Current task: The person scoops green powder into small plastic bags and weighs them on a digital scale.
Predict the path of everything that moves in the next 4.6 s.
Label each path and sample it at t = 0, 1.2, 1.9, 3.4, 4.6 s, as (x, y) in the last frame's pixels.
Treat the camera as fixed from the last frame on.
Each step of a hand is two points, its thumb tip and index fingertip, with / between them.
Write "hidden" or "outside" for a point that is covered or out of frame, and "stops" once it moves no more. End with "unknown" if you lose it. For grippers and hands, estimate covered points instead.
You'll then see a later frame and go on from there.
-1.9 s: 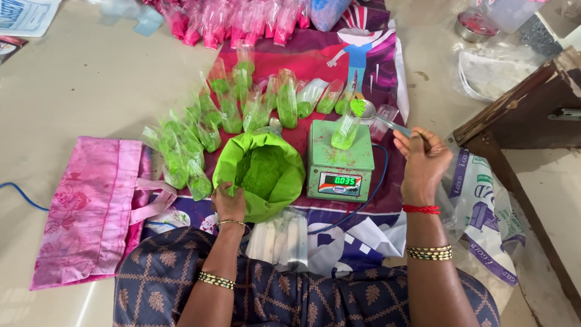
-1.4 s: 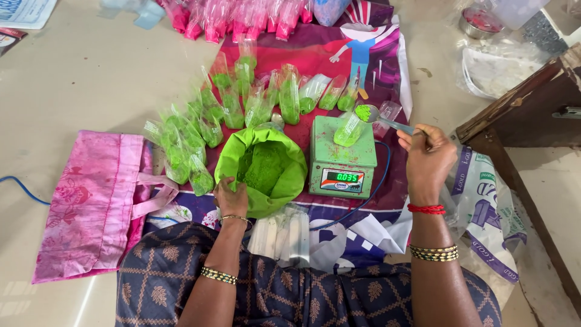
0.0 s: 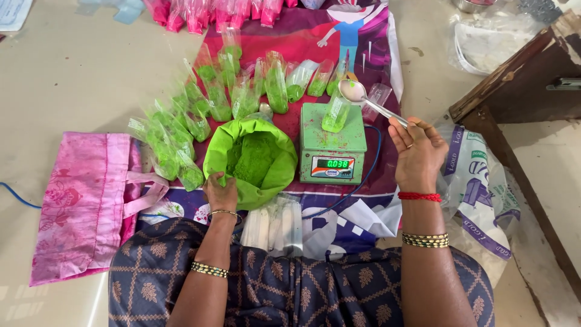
metal spoon: (376, 106) (262, 164) (309, 136) (359, 106) (270, 161)
right hand: (414, 123)/(411, 121) (290, 159)/(284, 156) (355, 134)/(349, 135) (397, 122)/(397, 116) (299, 159)/(293, 155)

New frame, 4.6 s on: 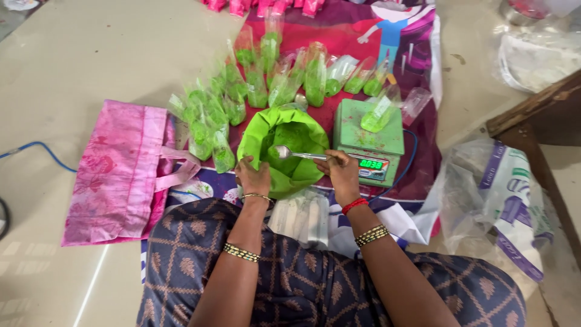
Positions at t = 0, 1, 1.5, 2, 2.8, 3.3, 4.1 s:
metal spoon: (304, 155) (430, 103) (428, 102) (373, 128) (303, 172) stops
small clear bag of green powder: (379, 111) (379, 111) (379, 111) (379, 111) (379, 111) (354, 127) (206, 173)
left hand: (265, 165)/(250, 158) (264, 166)/(249, 159) (263, 165)/(247, 158) (262, 163)/(247, 155) (263, 163)/(246, 153) (278, 160)/(272, 148) (162, 154)/(153, 150)
right hand: (329, 156)/(323, 152) (461, 122)/(459, 113) (458, 124)/(456, 114) (415, 134)/(412, 126) (383, 116)/(386, 101) (362, 118)/(359, 114) (220, 172)/(216, 168)

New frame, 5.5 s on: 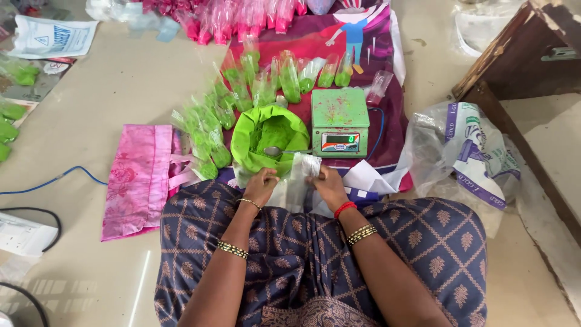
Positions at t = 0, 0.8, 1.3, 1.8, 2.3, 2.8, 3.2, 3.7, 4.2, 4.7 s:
small empty clear plastic bag: (306, 169) (345, 166) (357, 160) (388, 137) (431, 135) (413, 196) (403, 181) (451, 139) (315, 117) (300, 132)
left hand: (278, 179)/(276, 173) (279, 181)/(280, 175) (124, 206)/(129, 197) (163, 208)/(164, 198) (156, 192)/(159, 178) (162, 200)/(167, 184) (153, 213)/(158, 203) (138, 181)/(141, 183) (292, 130)/(294, 126) (294, 135)/(296, 130)
right hand: (308, 179)/(307, 174) (342, 171)/(342, 167) (362, 169)/(360, 169) (393, 152)/(392, 152) (451, 156)/(449, 158) (429, 219)/(422, 211) (419, 189)/(409, 194) (452, 151)/(445, 152) (319, 122)/(314, 122) (300, 144)/(303, 147)

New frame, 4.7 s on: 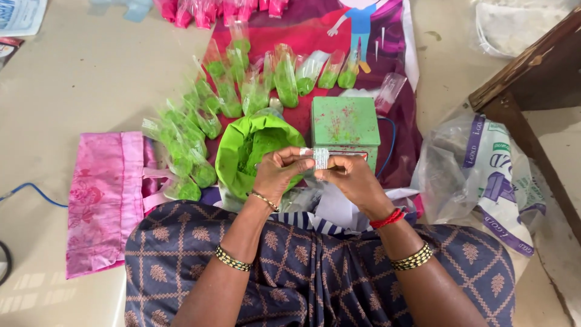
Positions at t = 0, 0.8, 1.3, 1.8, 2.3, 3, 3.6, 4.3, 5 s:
small empty clear plastic bag: (317, 158) (285, 157) (309, 174) (311, 177) (307, 170) (309, 172) (307, 170) (310, 163) (301, 161)
left hand: (310, 163)/(311, 154) (264, 149)/(260, 148) (319, 178)/(310, 161) (316, 179)/(312, 166) (308, 174)/(309, 163) (304, 170)/(299, 162) (293, 172)/(297, 165) (314, 195)/(332, 171) (275, 155)/(269, 138)
right hand: (317, 175)/(320, 177) (314, 173)/(310, 167) (317, 167)/(323, 165) (315, 166)/(321, 172) (319, 174)/(317, 163) (319, 172)/(324, 168) (320, 172)/(323, 168) (323, 187)/(311, 167) (309, 179)/(307, 150)

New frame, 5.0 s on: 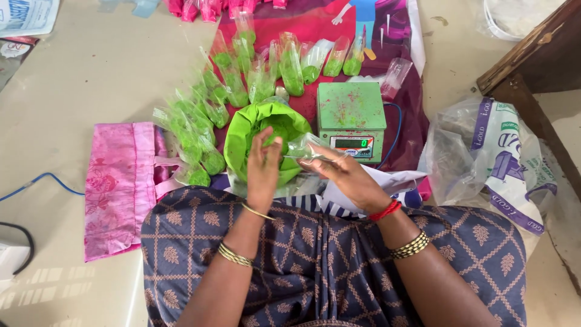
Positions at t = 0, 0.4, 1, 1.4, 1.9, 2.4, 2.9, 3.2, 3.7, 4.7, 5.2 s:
small empty clear plastic bag: (306, 148) (310, 152) (304, 157) (309, 151) (308, 154) (302, 155) (310, 173) (307, 173) (265, 137) (252, 168) (243, 160)
left hand: (281, 143)/(275, 127) (288, 147)/(296, 140) (281, 145)/(287, 145) (277, 150)/(282, 152) (308, 162)/(309, 158) (295, 174)/(305, 158) (315, 184)/(319, 152) (322, 204)/(313, 142) (285, 148)/(265, 115) (261, 170)/(254, 175) (250, 161)/(249, 157)
right hand: (314, 165)/(312, 137) (325, 155)/(308, 143) (313, 175)/(303, 157) (327, 158)/(323, 146) (320, 177)/(312, 170) (318, 188)/(313, 183) (326, 188)/(320, 188) (313, 182)/(311, 177) (344, 143)/(341, 134) (306, 161)/(306, 159) (298, 155)/(295, 151)

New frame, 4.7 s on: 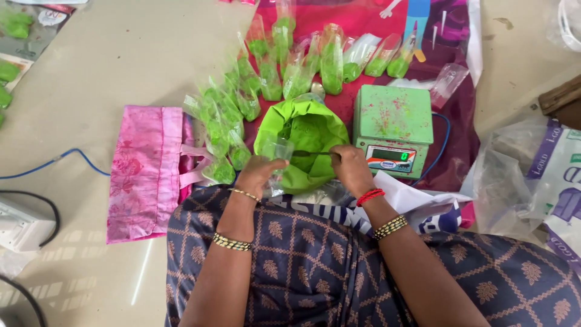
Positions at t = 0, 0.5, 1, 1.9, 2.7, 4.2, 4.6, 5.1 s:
metal spoon: (316, 153) (315, 150) (317, 150) (312, 149) (307, 160) (331, 154) (323, 162) (339, 143)
small empty clear plastic bag: (276, 158) (270, 152) (271, 158) (270, 160) (267, 157) (265, 159) (266, 152) (269, 123)
left hand: (286, 161)/(277, 165) (277, 154)/(275, 148) (278, 163)/(278, 161) (275, 162)/(274, 161) (271, 159)/(264, 161) (270, 159)/(266, 159) (275, 157)/(273, 153) (284, 129)/(275, 109)
right hand: (334, 156)/(334, 153) (327, 149)/(324, 144) (327, 150)/(322, 146) (318, 151)/(309, 147) (314, 158)/(306, 156) (348, 150)/(341, 146) (340, 164)/(333, 158) (358, 153)/(353, 145)

